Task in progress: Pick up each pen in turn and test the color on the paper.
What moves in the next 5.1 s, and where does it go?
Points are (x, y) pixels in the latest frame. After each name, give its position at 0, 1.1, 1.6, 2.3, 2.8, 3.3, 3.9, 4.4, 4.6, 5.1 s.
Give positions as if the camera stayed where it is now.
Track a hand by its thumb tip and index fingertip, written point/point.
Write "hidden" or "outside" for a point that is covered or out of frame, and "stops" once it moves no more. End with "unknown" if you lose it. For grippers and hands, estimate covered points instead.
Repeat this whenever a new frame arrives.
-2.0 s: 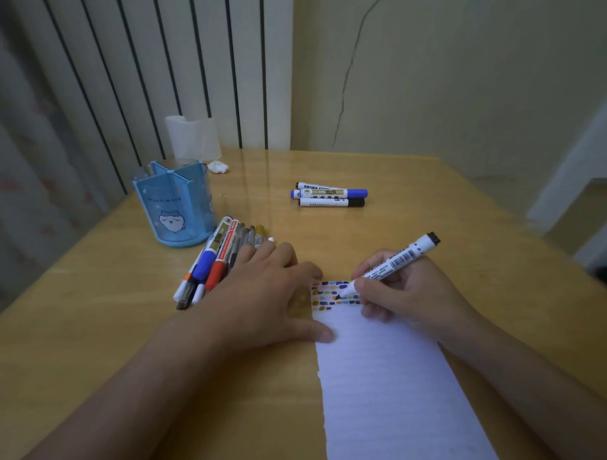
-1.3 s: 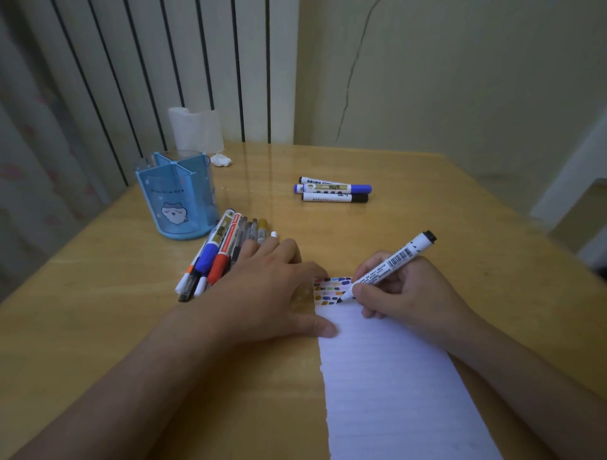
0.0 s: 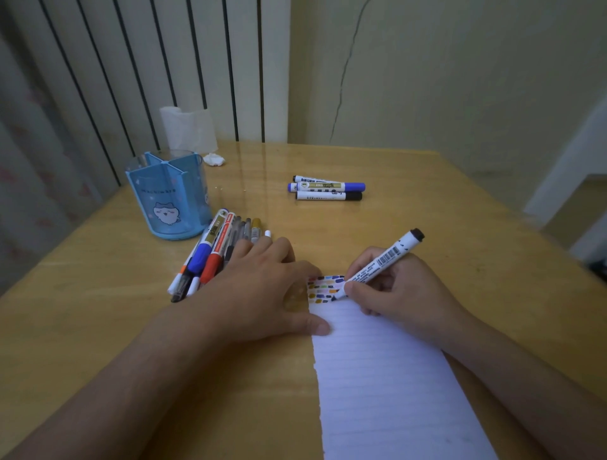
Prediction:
white whiteboard marker with black cap and barcode: (379, 265) (392, 252) (389, 246) (382, 246) (370, 251) (357, 255) (343, 265) (234, 214) outside outside
left hand: (334, 322)/(329, 264) (279, 259)/(323, 209) (286, 245)/(304, 227) (301, 253)/(309, 233) (311, 263)/(321, 252) (307, 258)/(314, 254) (328, 276)/(331, 258) (211, 231)/(214, 214) outside outside
right hand: (345, 284)/(352, 284) (356, 268)/(365, 260) (368, 250)/(368, 248) (387, 240)/(378, 243) (375, 245)/(363, 244) (366, 261)/(354, 247) (345, 268)/(341, 266) (317, 272)/(310, 246) (222, 312)/(204, 292) outside

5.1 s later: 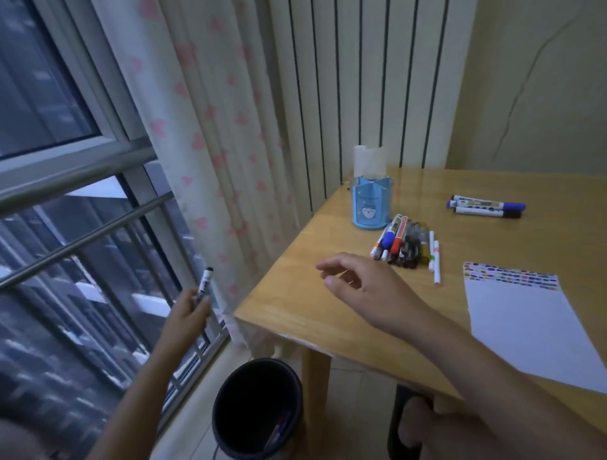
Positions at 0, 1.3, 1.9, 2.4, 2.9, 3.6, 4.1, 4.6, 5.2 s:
white marker with black cap and black lettering: (487, 212) (487, 212) (487, 212) (493, 217) (501, 214) (532, 254) (538, 256) (555, 254) (546, 262)
left hand: (208, 303)/(206, 305) (477, 215)/(481, 196) (473, 210)/(478, 197) (479, 209)/(482, 203) (488, 214)/(487, 208) (525, 243)/(523, 246) (514, 260)/(516, 252) (495, 250)/(508, 252) (488, 279)/(486, 257)
right hand: (326, 276)/(316, 266) (525, 270)/(523, 270) (549, 257)/(543, 257) (552, 255)/(544, 257) (555, 256)/(545, 254) (527, 264)/(526, 241) (536, 243)/(520, 248) (543, 243)/(535, 256) (516, 263)/(520, 266)

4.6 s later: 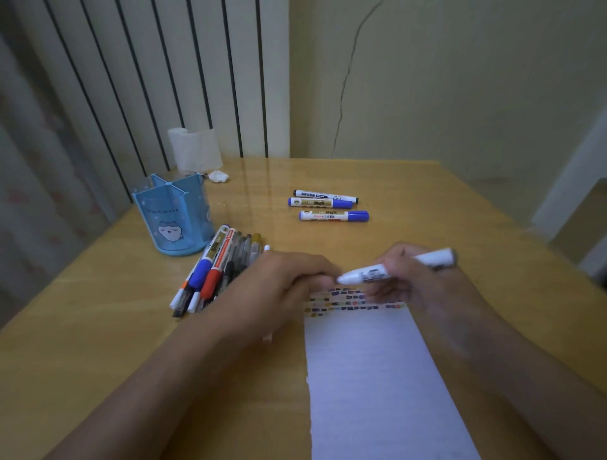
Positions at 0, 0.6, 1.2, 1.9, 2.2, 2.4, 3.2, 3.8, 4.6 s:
white marker with black cap and black lettering: (394, 267) (386, 276) (371, 282) (369, 281) (369, 281) (372, 281) (370, 283) (371, 283) (379, 271)
left hand: (329, 277)/(345, 275) (327, 318)/(324, 279) (328, 332)/(323, 278) (330, 332)/(324, 278) (330, 331)/(325, 277) (330, 332)/(324, 279) (330, 332)/(324, 278) (329, 332)/(324, 278) (331, 325)/(331, 257)
right hand: (380, 258)/(374, 276) (356, 286)/(360, 290) (343, 298)/(347, 294) (342, 298)/(348, 296) (342, 296)/(346, 295) (343, 295)/(347, 293) (343, 296)/(348, 295) (345, 301)/(348, 297) (345, 284)/(361, 278)

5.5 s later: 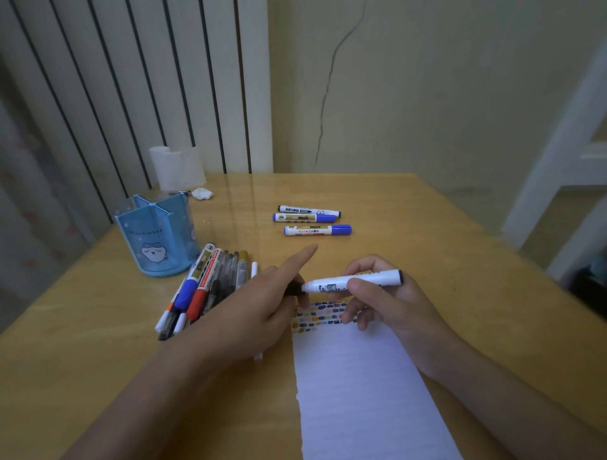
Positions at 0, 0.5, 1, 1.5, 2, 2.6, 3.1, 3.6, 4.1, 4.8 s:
white marker with black cap and black lettering: (349, 283) (335, 286) (335, 284) (42, 378) outside hidden hidden hidden hidden hidden
blue-capped marker with gold label: (318, 230) (318, 230) (318, 230) (318, 230) (318, 230) (318, 230) (318, 230) (318, 230) (326, 241) (350, 284)
left hand: (297, 291)/(321, 238) (296, 283)/(311, 275) (294, 287)/(305, 279) (10, 432)/(21, 385) outside outside (178, 314)/(189, 280) (309, 248)/(307, 219) (314, 239)/(313, 228) (369, 303)/(353, 266)
right hand: (348, 282)/(343, 279) (341, 295)/(335, 279) (344, 282)/(335, 286) (63, 377)/(156, 275) unknown

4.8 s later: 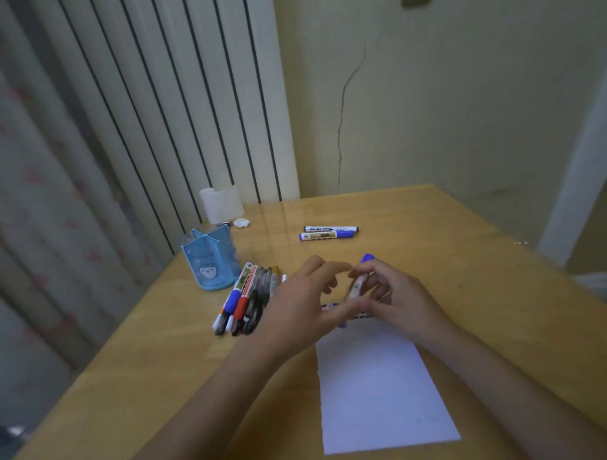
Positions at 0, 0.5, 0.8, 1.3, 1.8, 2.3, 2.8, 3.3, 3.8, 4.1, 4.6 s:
blue-capped marker with gold label: (358, 284) (379, 278) (366, 288) (361, 289) (363, 290) (364, 293) (395, 277) (377, 290) (370, 293) stops
left hand: (362, 292)/(353, 267) (346, 292)/(346, 284) (337, 301)/(334, 293) (327, 298)/(329, 304) (344, 301)/(343, 298) (349, 300)/(340, 305) (335, 314)/(331, 280) (334, 342)/(330, 300) stops
right hand: (354, 300)/(351, 277) (366, 274)/(346, 282) (352, 277)/(348, 287) (347, 276)/(340, 293) (345, 284)/(344, 294) (343, 286)/(350, 316) (378, 268)/(372, 285) (348, 302)/(355, 301) (345, 310)/(349, 304) (344, 310)/(349, 308) (345, 310)/(349, 309)

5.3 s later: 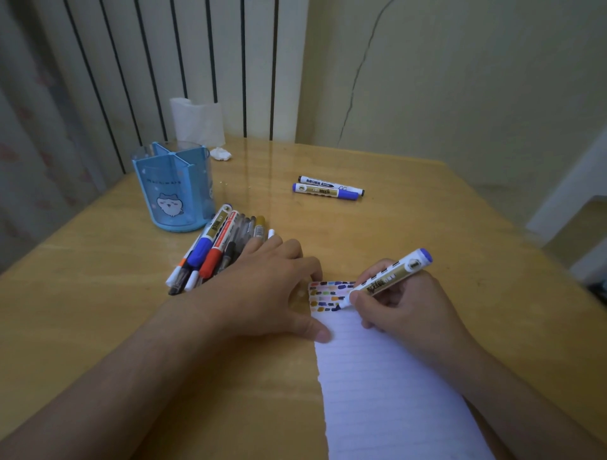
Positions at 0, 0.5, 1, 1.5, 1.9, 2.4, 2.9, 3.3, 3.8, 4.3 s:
blue-capped marker with gold label: (385, 279) (382, 281) (393, 272) (407, 260) (392, 258) (370, 263) (360, 267) (368, 269) (353, 285) (244, 240)
left hand: (336, 332)/(333, 274) (337, 332)/(331, 275) (336, 331)/(331, 272) (293, 258)/(339, 222) (299, 264)/(331, 232) (320, 272)/(344, 248) (317, 267)/(332, 258) (322, 273)/(336, 265) (346, 302)/(376, 256) (266, 243)/(263, 240)
right hand: (352, 292)/(360, 292) (348, 293)/(359, 293) (357, 282)/(365, 281) (386, 256)/(390, 257) (396, 250)/(378, 250) (375, 260)/(379, 256) (379, 274)/(369, 264) (381, 270)/(375, 268) (374, 272)/(368, 263) (362, 369)/(343, 283)

